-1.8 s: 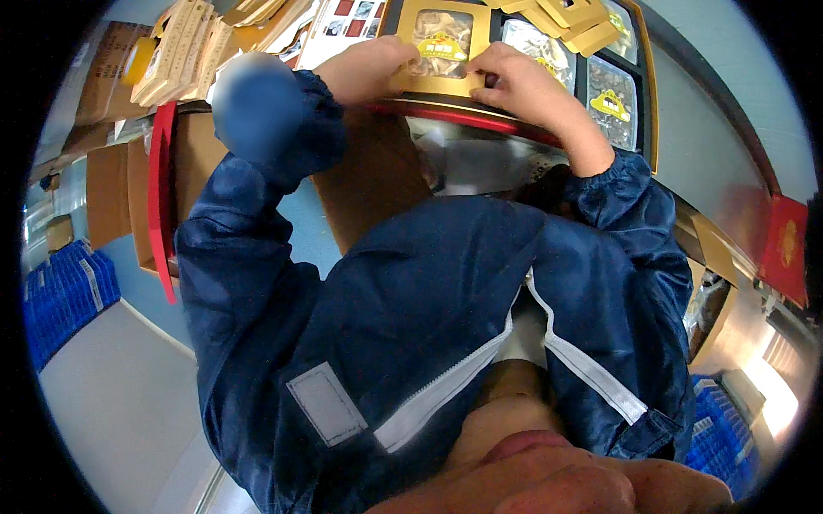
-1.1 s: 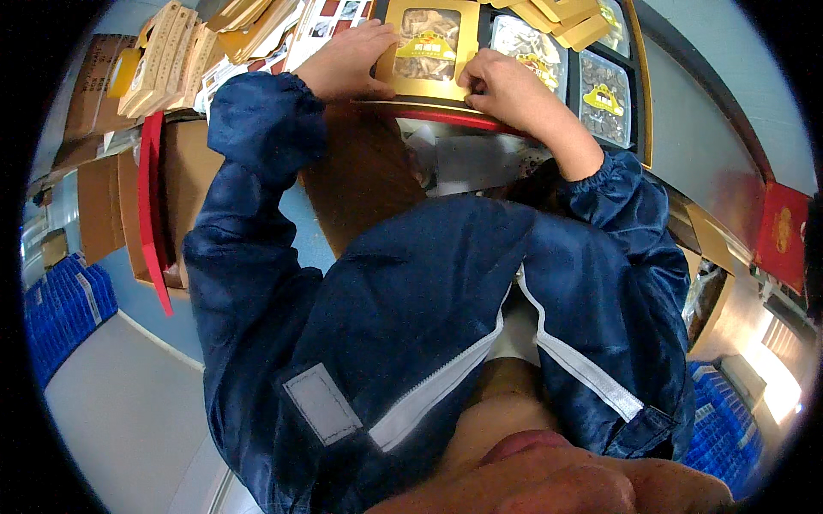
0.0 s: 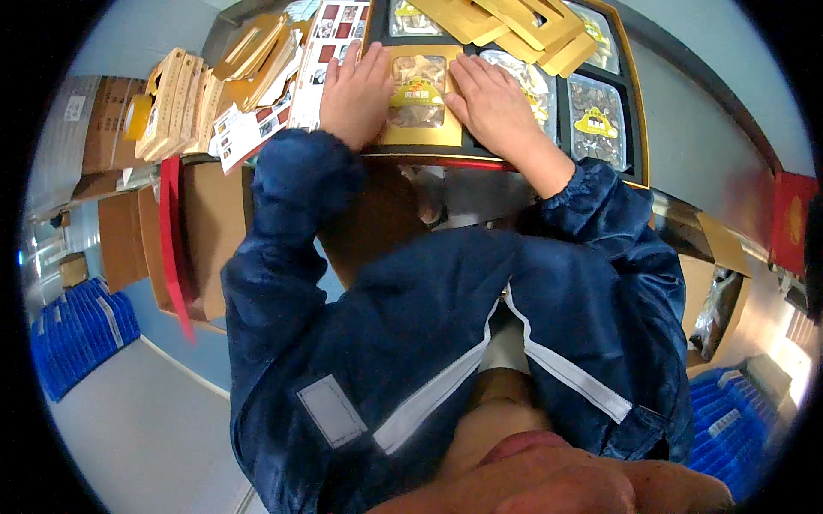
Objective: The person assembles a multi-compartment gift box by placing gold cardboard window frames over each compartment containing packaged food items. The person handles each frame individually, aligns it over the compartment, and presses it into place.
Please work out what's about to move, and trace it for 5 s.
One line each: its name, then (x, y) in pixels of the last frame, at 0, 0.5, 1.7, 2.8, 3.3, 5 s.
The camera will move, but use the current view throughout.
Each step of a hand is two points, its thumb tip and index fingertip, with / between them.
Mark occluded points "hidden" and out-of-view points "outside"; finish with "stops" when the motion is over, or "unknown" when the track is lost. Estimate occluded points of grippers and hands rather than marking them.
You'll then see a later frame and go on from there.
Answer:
gold cardboard window frame: (417, 94) (418, 90) (484, 93) stops
gold cardboard window frame: hidden (504, 16) (468, 180) (494, 107) (494, 99) (500, 104)
stack of gold cardboard frames: (514, 23) (514, 23) (514, 23) (514, 23) (577, 36) (658, 121)
left hand: (386, 85)/(387, 55) (455, 122)/(464, 83) (445, 143)/(417, 91) (481, 65)/(464, 67) (482, 55)/(468, 49) (486, 60)/(471, 53)
right hand: (453, 93)/(458, 64) (501, 26)/(510, 21) (500, 142)/(505, 118) (526, 74)/(528, 76) (551, 47)/(564, 34) (532, 71)/(552, 64)

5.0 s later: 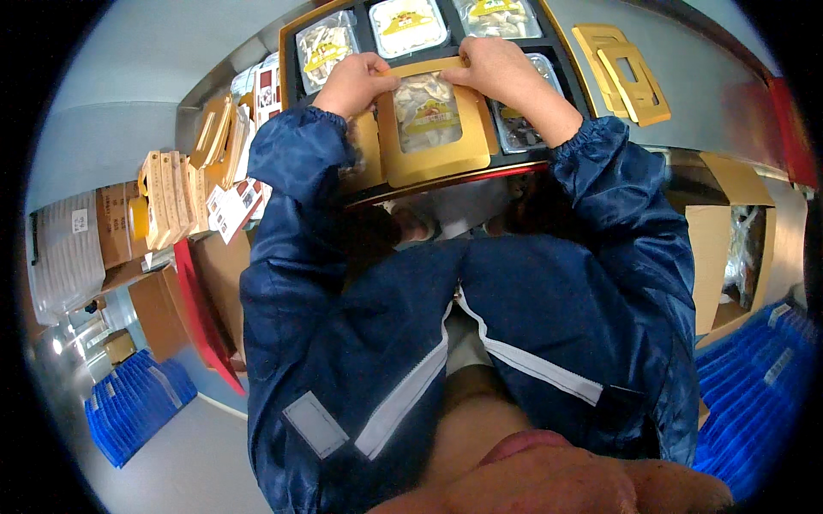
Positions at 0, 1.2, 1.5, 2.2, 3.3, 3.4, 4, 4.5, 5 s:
left hand: (397, 82)/(385, 79) (395, 76)/(370, 72) (396, 76)/(380, 79) (401, 90)/(384, 81) (395, 169)/(396, 131) (394, 173)/(398, 138) (401, 167)/(404, 143) (406, 159)/(412, 140) (417, 157)/(420, 138)
right hand: (445, 74)/(467, 57) (447, 66)/(461, 51) (447, 68)/(460, 53) (443, 66)/(457, 61) (482, 150)/(464, 102) (481, 152)/(463, 107) (481, 145)/(476, 136) (476, 140)/(473, 133) (479, 142)/(483, 139)

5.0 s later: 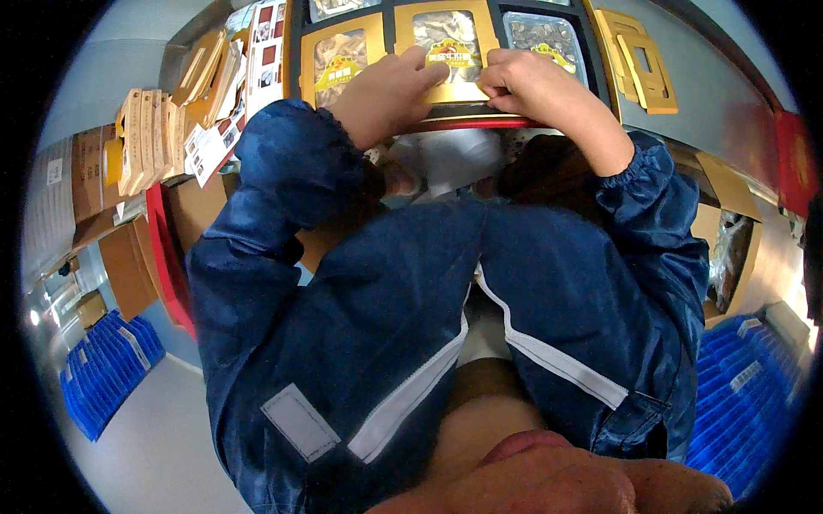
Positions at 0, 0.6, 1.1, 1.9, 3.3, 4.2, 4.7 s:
left hand: (428, 98)/(435, 79) (410, 99)/(408, 77) (415, 102)/(417, 88) (408, 68)/(398, 47) (414, 98)/(409, 90) (411, 79)/(415, 61) (440, 42)/(424, 4)
right hand: (496, 93)/(502, 90) (498, 94)/(501, 88) (497, 95)/(499, 86) (501, 103)/(510, 90) (494, 94)/(498, 85) (503, 35)/(503, 30) (478, 31)/(473, 17)

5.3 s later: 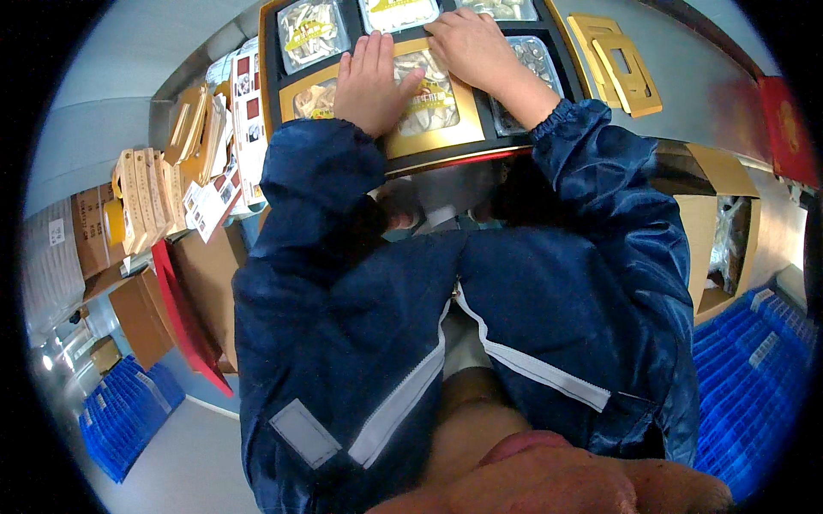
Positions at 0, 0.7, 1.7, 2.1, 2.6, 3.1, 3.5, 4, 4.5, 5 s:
gold cardboard window frame: (426, 95) (433, 113) (424, 95) stops
gold cardboard window frame: (625, 72) (625, 72) (601, 76) (518, 112) (508, 155) (499, 179) (508, 139) (505, 68) (510, 81) (503, 88)
left hand: (419, 72)/(388, 35) (413, 82)/(390, 46) (591, 68)/(547, 15) (500, 83)/(466, 29) (504, 136)/(474, 67) (503, 171)/(470, 111) (499, 102)/(470, 71) (488, 45)/(467, 44) (490, 45)/(481, 41) (491, 48)/(489, 42)
right hand: (435, 39)/(434, 26) (446, 46)/(444, 26) (583, 82)/(578, 73) (587, 159)/(604, 120) (571, 132)/(587, 92) (554, 166)/(573, 136) (555, 90)/(575, 65) (522, 42)/(537, 33) (539, 44)/(540, 42) (530, 62)/(530, 60)

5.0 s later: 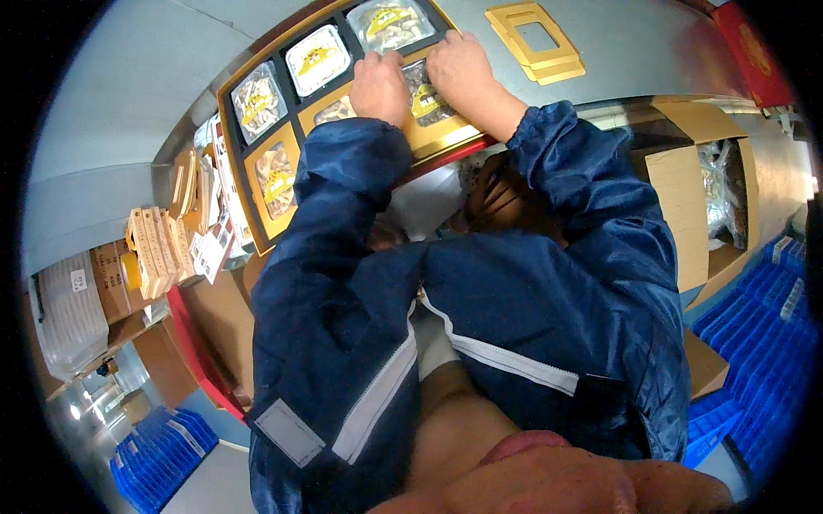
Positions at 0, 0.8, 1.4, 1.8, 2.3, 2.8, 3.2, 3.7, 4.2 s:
left hand: (399, 67)/(397, 63) (425, 153)/(425, 126) (420, 146)/(422, 133) (424, 138)/(422, 134) (428, 139)/(427, 138) (424, 130)/(421, 101) (427, 126)/(398, 86) stops
right hand: (439, 68)/(442, 66) (493, 113)/(469, 91) (481, 113)/(474, 106) (482, 110)/(470, 100) (488, 112)/(474, 105) (496, 108)/(497, 109) (466, 65)/(472, 61) (430, 61)/(437, 58) (440, 63)/(448, 61)

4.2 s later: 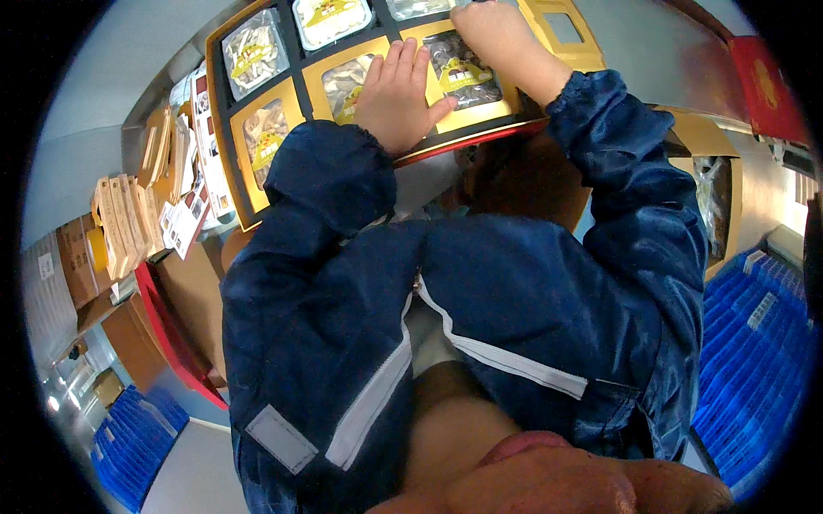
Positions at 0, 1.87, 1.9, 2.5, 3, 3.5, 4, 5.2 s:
left hand: (453, 99)/(425, 51) (445, 97)/(423, 50) (445, 97)/(423, 50) (445, 96)/(424, 50) (455, 88)/(425, 41) (412, 62)/(367, 24) (414, 131)/(405, 80) (415, 117)/(418, 84)
right hand: (469, 36)/(477, 35) (492, 99)/(505, 98) (492, 100)/(505, 98) (490, 100)/(502, 96) (489, 69)/(492, 38) (488, 12)/outside (535, 41)/(550, 38) (531, 42)/(548, 39)

